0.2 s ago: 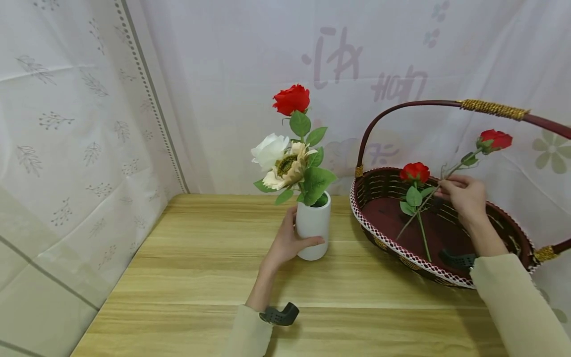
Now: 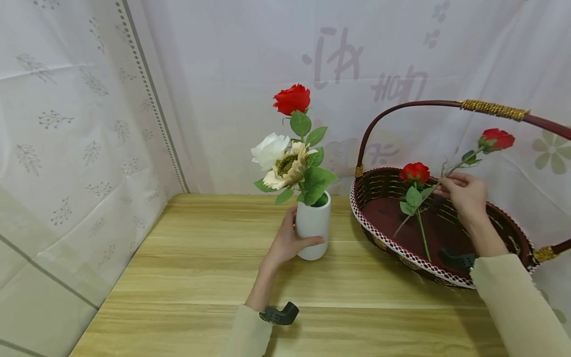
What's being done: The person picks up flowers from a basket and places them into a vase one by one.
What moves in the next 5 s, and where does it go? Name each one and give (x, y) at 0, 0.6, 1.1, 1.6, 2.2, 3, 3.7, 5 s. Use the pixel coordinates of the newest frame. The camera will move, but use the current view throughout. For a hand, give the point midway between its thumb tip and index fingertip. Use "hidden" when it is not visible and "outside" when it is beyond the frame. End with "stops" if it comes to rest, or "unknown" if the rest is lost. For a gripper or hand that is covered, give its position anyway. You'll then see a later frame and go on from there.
red rosebud with dark leaves: (449, 174) (444, 166) (431, 163) (418, 165) (403, 164) (400, 136) (401, 117) (366, 136)
right hand: (439, 176) (433, 168) (416, 169) (399, 174) (383, 176) (376, 154) (378, 128) (343, 155)

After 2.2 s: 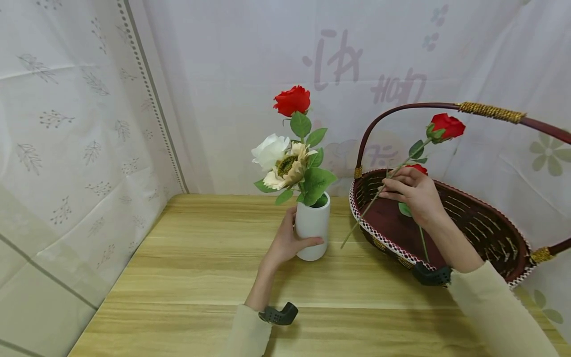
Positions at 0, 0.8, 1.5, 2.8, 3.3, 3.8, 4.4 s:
red rosebud with dark leaves: (401, 166) (399, 137) (400, 119) (366, 137) (359, 143) (353, 147) (343, 150)
right hand: (382, 177) (375, 155) (378, 129) (342, 156) (338, 160) (331, 168) (327, 171)

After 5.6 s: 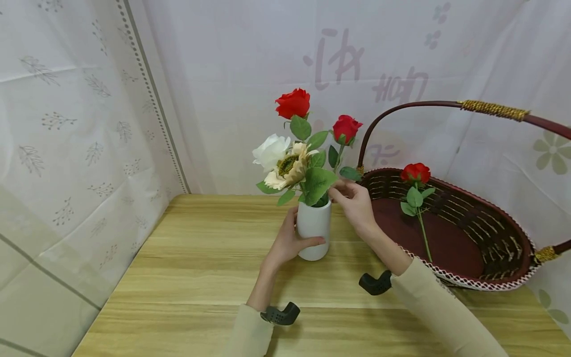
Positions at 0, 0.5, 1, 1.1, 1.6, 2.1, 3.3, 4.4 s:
right hand: (323, 189) (322, 192) (321, 193) (321, 192) (324, 194) (334, 197) (388, 187) (426, 194)

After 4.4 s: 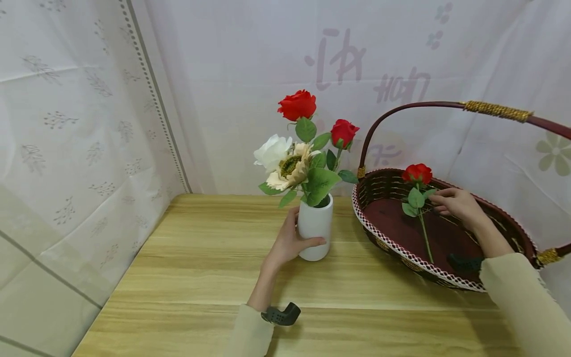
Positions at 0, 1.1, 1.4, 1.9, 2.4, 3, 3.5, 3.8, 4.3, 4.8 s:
open red rose with light leaves: (420, 206) (421, 206) (421, 207) (426, 199) (430, 183) (432, 175) (422, 176) (410, 179) (398, 179) (398, 166)
right hand: (428, 195) (417, 210) (418, 209) (419, 201) (422, 184) (427, 173) (414, 177) (403, 182) (389, 186) (385, 171)

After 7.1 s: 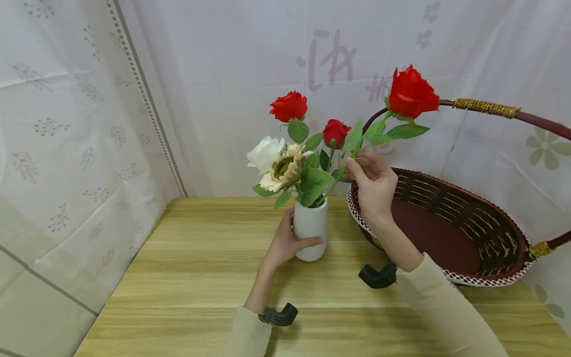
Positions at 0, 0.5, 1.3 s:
open red rose with light leaves: (358, 148) (347, 157) hidden
right hand: (344, 158) (332, 169) unknown

